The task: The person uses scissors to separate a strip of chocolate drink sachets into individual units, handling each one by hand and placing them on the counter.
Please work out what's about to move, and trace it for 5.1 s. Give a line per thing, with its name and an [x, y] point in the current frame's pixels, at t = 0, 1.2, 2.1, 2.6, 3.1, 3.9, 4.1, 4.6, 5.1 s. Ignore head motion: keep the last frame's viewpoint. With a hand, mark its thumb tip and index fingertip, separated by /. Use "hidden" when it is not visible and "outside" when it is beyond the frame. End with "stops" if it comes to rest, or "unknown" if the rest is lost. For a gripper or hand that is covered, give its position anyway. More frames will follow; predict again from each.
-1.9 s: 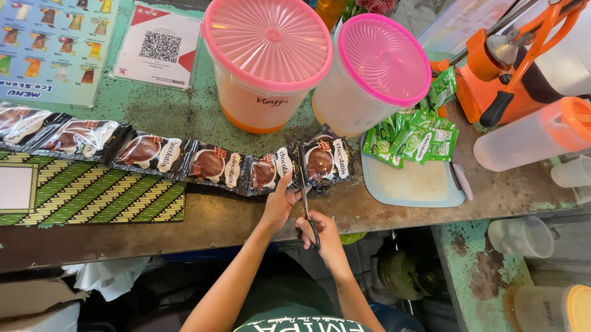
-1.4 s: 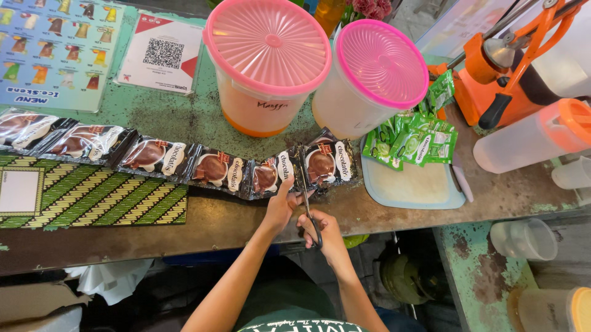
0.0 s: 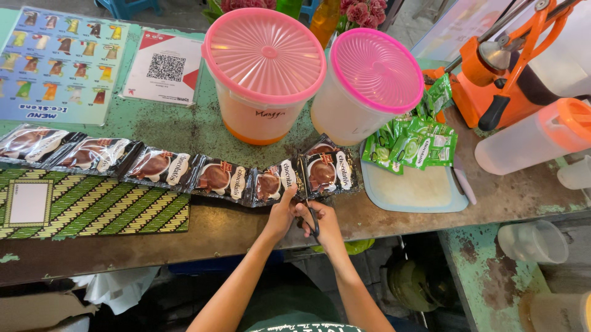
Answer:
black-handled scissors: [309, 208] [311, 199] [311, 194] [320, 172] [315, 172] [329, 177] [340, 177] [342, 178] [355, 173]
strip of chocolate drink sachets: [162, 169] [161, 169] [161, 167] [160, 168] [160, 167] [179, 167] [185, 168] stops
single chocolate drink sachet: [330, 173] [331, 174] [333, 177] [337, 171] [332, 184] [324, 205] [322, 210] stops
left hand: [291, 188]/[307, 200] [293, 190]/[304, 193] [293, 193]/[304, 198] [288, 194]/[295, 190] [295, 194]/[304, 198] [266, 187]/[276, 178] [257, 180]/[265, 174] [260, 184]/[269, 177] [268, 184]/[275, 179]
right hand: [299, 205]/[297, 213] [301, 199]/[300, 210] [304, 194]/[307, 207] [330, 164]/[303, 164] [309, 177]/[314, 187] [322, 182]/[324, 185] [330, 183]/[330, 183] [334, 173]/[328, 177] [345, 169]/[341, 172]

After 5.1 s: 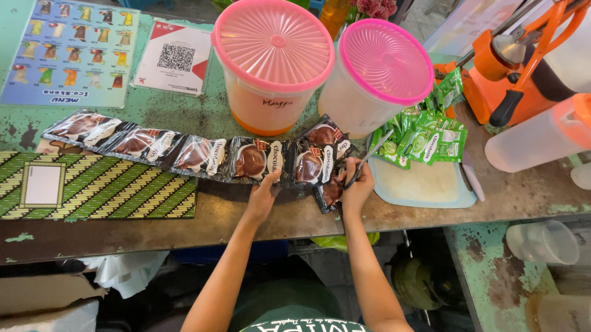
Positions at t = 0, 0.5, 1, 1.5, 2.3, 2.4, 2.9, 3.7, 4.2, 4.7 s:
black-handled scissors: [361, 163] [363, 182] [420, 184] [381, 185] [365, 185] [365, 185] [364, 185] [362, 185] [364, 185] [370, 179]
strip of chocolate drink sachets: [199, 156] [212, 160] [241, 157] [229, 188] [231, 194] stops
left hand: [274, 173]/[281, 169] [246, 174]/[265, 162] [185, 148]/[207, 134] [116, 174]/[112, 160] [149, 100]/[129, 83] [142, 101]/[120, 90] [143, 106]/[120, 97] [188, 98]/[177, 78] [195, 101]/[182, 77] [306, 198]/[334, 206]
right hand: [350, 160]/[347, 162] [350, 179]/[347, 191] [406, 185]/[400, 182] [370, 184]/[367, 193] [352, 187]/[352, 186] [352, 187]/[351, 187] [350, 188]/[350, 188] [349, 187]/[349, 189] [352, 185]/[351, 186] [354, 180]/[354, 181]

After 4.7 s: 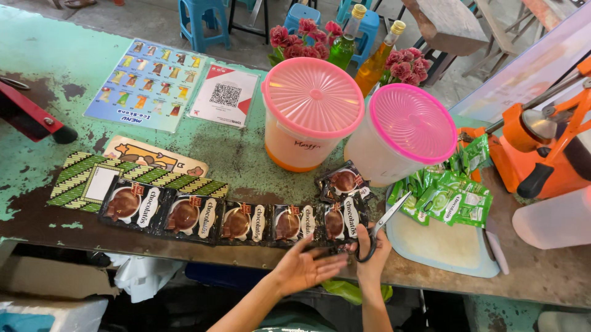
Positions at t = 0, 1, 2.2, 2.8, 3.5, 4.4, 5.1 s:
black-handled scissors: [377, 228] [335, 287] [337, 273] [333, 267] [331, 260] [333, 248] [334, 239]
strip of chocolate drink sachets: [244, 223] [230, 228] [234, 227] [228, 223] stops
single chocolate drink sachet: hidden [365, 226] [368, 225] [362, 216] [356, 209] [360, 209] [362, 209]
left hand: [312, 236]/[338, 249] [307, 220]/[318, 217] [312, 222]/[323, 217] [309, 219]/[321, 217] [308, 222]/[321, 218] [310, 223]/[325, 225] [311, 223]/[326, 227]
right hand: [361, 227]/[361, 228] [329, 301]/[324, 299] [327, 273]/[324, 278] [323, 269]/[321, 273] [320, 260]/[320, 267] [323, 247]/[322, 255] [325, 239]/[321, 250]

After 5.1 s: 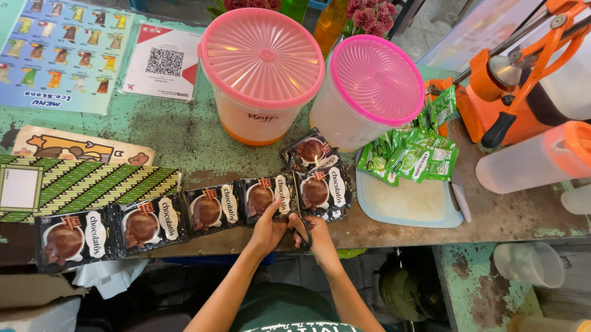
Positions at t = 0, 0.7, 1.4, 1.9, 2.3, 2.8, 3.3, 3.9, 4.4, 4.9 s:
black-handled scissors: [301, 216] [301, 208] [303, 192] [310, 208] [331, 193] [361, 206] [304, 245] [302, 233] [298, 230] [299, 221]
strip of chocolate drink sachets: [183, 215] [184, 217] [181, 219] [189, 221] [212, 220] [232, 206] [225, 196] [224, 200] stops
single chocolate drink sachet: [321, 190] [322, 189] [324, 180] [318, 209] stops
left hand: [277, 201]/[292, 203] [277, 202]/[289, 197] [272, 199]/[286, 194] [283, 218]/[288, 207] [249, 218]/[272, 207] [271, 204]/[287, 196] [254, 192]/[274, 185] [252, 195]/[275, 191] stops
right hand: [292, 217]/[290, 228] [293, 209]/[294, 215] [309, 192]/[293, 200] [309, 212]/[302, 214] [317, 200]/[314, 204] [348, 207]/[348, 207] [299, 258]/[294, 255] [291, 239]/[290, 241] [288, 237]/[291, 240] [289, 229]/[291, 234]

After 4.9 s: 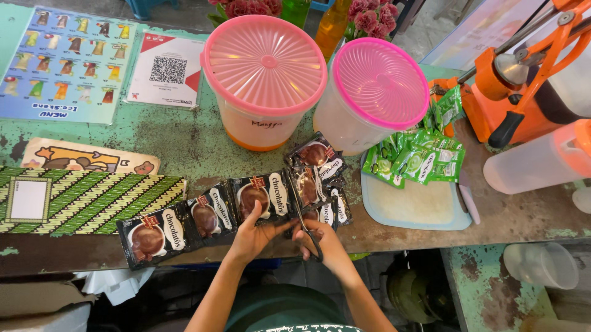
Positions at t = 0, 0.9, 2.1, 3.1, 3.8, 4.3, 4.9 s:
black-handled scissors: [304, 226] [300, 215] [300, 210] [309, 203] [288, 214] [339, 210] [342, 214]
strip of chocolate drink sachets: [230, 207] [228, 209] [222, 211] [209, 219] [209, 235] [241, 230] [261, 196]
single chocolate drink sachet: [307, 187] [309, 188] [312, 191] [300, 197] [295, 206] stops
left hand: [255, 200]/[283, 197] [258, 201]/[285, 202] [260, 204]/[281, 203] [250, 211]/[265, 204] [262, 227]/[261, 216] [227, 241]/[248, 221] [242, 199]/[273, 189]
right hand: [294, 234]/[296, 239] [294, 216]/[293, 228] [296, 210]/[292, 218] [320, 191]/[332, 215] [280, 224]/[274, 224] [325, 216]/[318, 215] [329, 213]/[336, 202]

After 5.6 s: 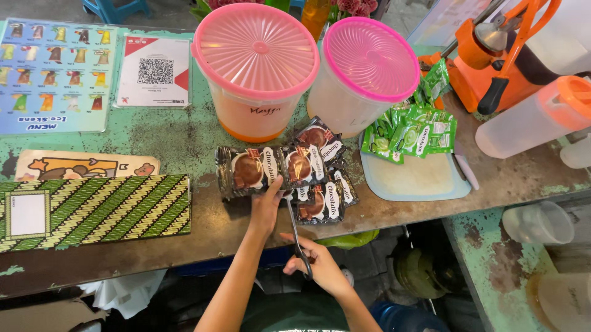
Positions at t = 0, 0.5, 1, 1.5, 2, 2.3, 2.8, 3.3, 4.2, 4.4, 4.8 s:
black-handled scissors: [298, 244] [300, 238] [301, 226] [300, 223] [297, 219] [299, 217] [300, 214] [303, 209] [306, 199] stops
left hand: [276, 181]/[279, 174] [273, 177]/[289, 173] [270, 175]/[290, 170] [270, 174]/[296, 172] [269, 174]/[298, 174] [271, 177]/[301, 177] [273, 181]/[303, 182] [275, 184]/[305, 199] [280, 183]/[303, 185] stops
right hand: [287, 265]/[284, 237] [298, 253]/[285, 230] [293, 230]/[284, 217] [290, 225]/[282, 214] [288, 224]/[281, 218] [292, 224]/[283, 219] [294, 221]/[286, 216] [297, 216]/[288, 212] [300, 203]/[292, 209] [302, 202]/[291, 209] [304, 200]/[296, 211]

